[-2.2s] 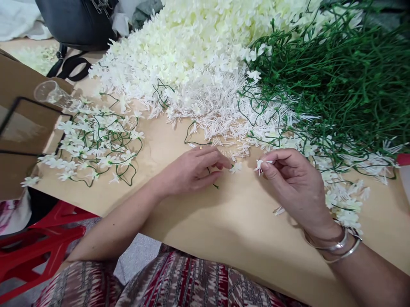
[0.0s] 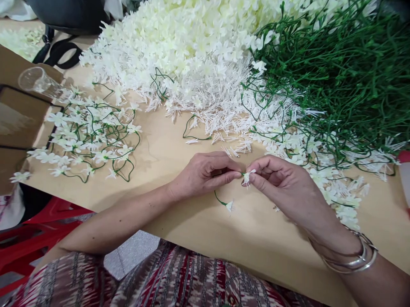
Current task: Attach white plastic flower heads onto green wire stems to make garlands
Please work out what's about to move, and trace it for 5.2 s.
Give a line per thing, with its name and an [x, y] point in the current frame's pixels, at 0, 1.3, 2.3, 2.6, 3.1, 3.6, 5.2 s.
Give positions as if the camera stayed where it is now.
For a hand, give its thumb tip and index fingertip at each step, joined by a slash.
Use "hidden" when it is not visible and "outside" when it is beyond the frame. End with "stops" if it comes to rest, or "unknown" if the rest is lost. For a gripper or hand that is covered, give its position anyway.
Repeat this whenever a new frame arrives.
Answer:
green wire stem with white flower: [217, 193] [133, 112] [140, 100] [140, 100] [140, 100] [140, 100] hidden
green wire stem: [186, 135] [186, 135] [211, 138] [216, 138] [218, 172] [222, 181] hidden
white plastic stamen: hidden hidden [231, 152] [229, 152] [254, 162] [247, 153] [249, 187]
left hand: [243, 178]/[242, 176] [159, 107]/[201, 120] [209, 142]/[207, 142] [210, 144]/[211, 143] [238, 163]/[232, 165] [239, 178]/[238, 178] [267, 172]/[274, 174]
right hand: [242, 174]/[247, 177] [255, 163]/[249, 163] [249, 170]/[244, 162] [240, 172]/[232, 156] [260, 163]/[252, 161] [259, 161]/[251, 155] [251, 191]/[241, 192]

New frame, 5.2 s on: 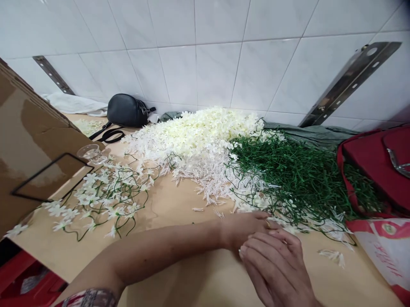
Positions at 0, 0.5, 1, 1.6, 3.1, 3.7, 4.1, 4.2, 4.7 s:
white plastic stamen: [242, 251] [240, 195] [243, 187] [243, 190] [243, 194] [230, 191] [227, 196] stops
white flower petal piece: hidden hidden hidden hidden [217, 189] [215, 184] [221, 190] [223, 190] [227, 194]
left hand: [262, 238]/[270, 242] [244, 208]/[248, 205] [233, 184]/[234, 181] [225, 176]/[226, 177] [220, 190]/[218, 188] [217, 189]/[214, 180] [222, 193]/[218, 186] [224, 195]/[220, 188] [228, 200]/[228, 197]
right hand: [246, 257]/[236, 255] [245, 200]/[241, 199] [246, 190]/[244, 189] [245, 193]/[244, 192] [246, 197]/[245, 195] [229, 193]/[237, 192] [226, 196]/[236, 197] [227, 196]/[236, 196] [227, 197]/[228, 188]

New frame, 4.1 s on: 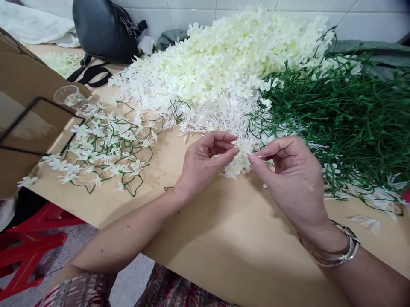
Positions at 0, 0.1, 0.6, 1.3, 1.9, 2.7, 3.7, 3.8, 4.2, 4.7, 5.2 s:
green wire stem: [168, 188] [168, 188] [168, 188] [168, 188] [168, 188] [168, 188] [228, 201] [227, 203] [229, 206] [230, 210] [229, 213]
white plastic stamen: [250, 154] [251, 153] [252, 154] [254, 151] [246, 194] [246, 202] [264, 190] [263, 190] [259, 191] [256, 191] [256, 193]
white flower petal piece: [242, 147] [245, 147] [250, 152] [250, 152] [244, 195] [243, 202] [262, 191] [260, 191] [256, 191] [253, 192] [253, 194]
left hand: [243, 150]/[237, 142] [246, 154]/[240, 144] [251, 160]/[250, 156] [253, 158]/[243, 152] [207, 158]/[208, 155] [196, 170]/[198, 168] [249, 185]/[243, 184] [250, 187]/[243, 186] [253, 192]/[244, 191] [254, 191]/[245, 193] [253, 192]/[244, 195]
right hand: [248, 155]/[263, 156] [250, 154]/[263, 155] [248, 155]/[251, 145] [254, 153]/[259, 156] [249, 196]/[251, 199] [249, 202]/[251, 208] [258, 192]/[260, 192] [259, 191]/[260, 192] [256, 192]/[258, 193] [253, 194]/[257, 196] [250, 192]/[253, 193]

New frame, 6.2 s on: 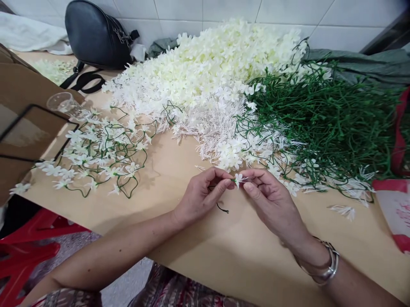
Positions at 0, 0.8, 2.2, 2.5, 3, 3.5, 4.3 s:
green wire stem: [220, 201] [223, 199] [227, 185] [221, 214] stops
white plastic stamen: [242, 179] [236, 178] hidden [240, 214] stops
white flower petal piece: [238, 180] [233, 179] hidden [237, 211] stops
white plastic stamen: hidden hidden hidden hidden [255, 172] [240, 191] [241, 187]
white flower petal piece: hidden hidden [261, 176] [245, 185] [230, 177] [232, 177] [237, 183]
left hand: [232, 182]/[232, 182] [231, 181]/[229, 181] [231, 194]/[233, 191] [237, 199]/[239, 186] [230, 179]/[225, 181] [236, 181]/[226, 180] [241, 186]/[236, 183]
right hand: [240, 183]/[240, 177] [240, 182]/[240, 175] [265, 175]/[260, 176] [251, 188]/[247, 188] [260, 170]/[258, 171] [240, 193]/[247, 194] [237, 190]/[244, 185]

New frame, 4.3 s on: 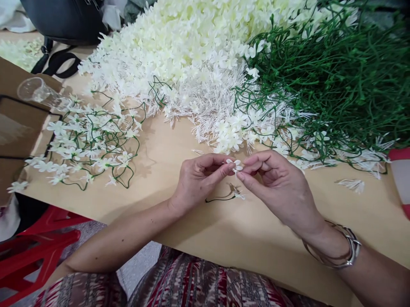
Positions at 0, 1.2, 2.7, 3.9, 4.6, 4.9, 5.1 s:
green wire stem: [217, 199] [217, 199] [217, 190] [215, 200] [216, 194] stops
white plastic stamen: [240, 196] [240, 196] [229, 210] [225, 221] [226, 209] [226, 209] [223, 211]
white flower petal piece: [237, 194] [237, 194] [228, 208] [225, 218] [225, 207] stops
white plastic stamen: [240, 169] [244, 168] [245, 178] [241, 182] stops
white flower petal piece: [235, 165] [242, 168] [242, 179] stops
left hand: [240, 168]/[234, 165] [237, 172]/[242, 167] [232, 173]/[229, 170] [237, 182]/[235, 181] [235, 178]/[236, 175] stops
right hand: [236, 173]/[243, 167] [241, 169]/[241, 159] [243, 175]/[243, 178] [234, 177]/[242, 182] [237, 177]/[240, 172] [236, 176]/[243, 178] [236, 176]/[241, 180]

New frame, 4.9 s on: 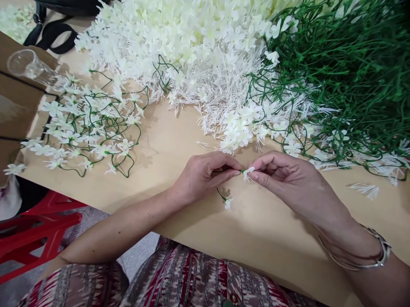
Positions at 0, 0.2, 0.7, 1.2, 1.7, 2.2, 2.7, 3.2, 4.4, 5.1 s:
green wire stem: [219, 188] [217, 191] [215, 195] [215, 193] [145, 150] stops
white plastic stamen: [229, 205] [225, 207] [219, 209] [228, 214] hidden hidden hidden hidden hidden hidden
white flower petal piece: [227, 203] [225, 204] [218, 207] [227, 211] hidden hidden hidden hidden hidden hidden
white plastic stamen: [203, 144] [203, 144] [203, 144] [203, 144] [202, 143] [201, 142] [247, 161] [245, 166] [281, 144] [276, 148]
white flower petal piece: hidden hidden hidden hidden hidden hidden hidden hidden [241, 136] [254, 147]
left hand: [242, 173]/[242, 171] [242, 174]/[241, 173] [244, 178]/[241, 177] [238, 173]/[232, 171] [170, 113]/[191, 117] [206, 143]/[203, 139] [238, 172]/[239, 168] [260, 135]/[261, 130] [243, 139]/[239, 133] [251, 147]/[248, 146]
right hand: [244, 172]/[250, 174] [243, 172]/[248, 176] [242, 175]/[245, 183] [244, 178]/[246, 173] [246, 172]/[242, 173] [243, 176]/[239, 177] [243, 171]/[238, 166] [248, 165]/[239, 170] [281, 150]/[282, 152] [278, 154]/[280, 155]

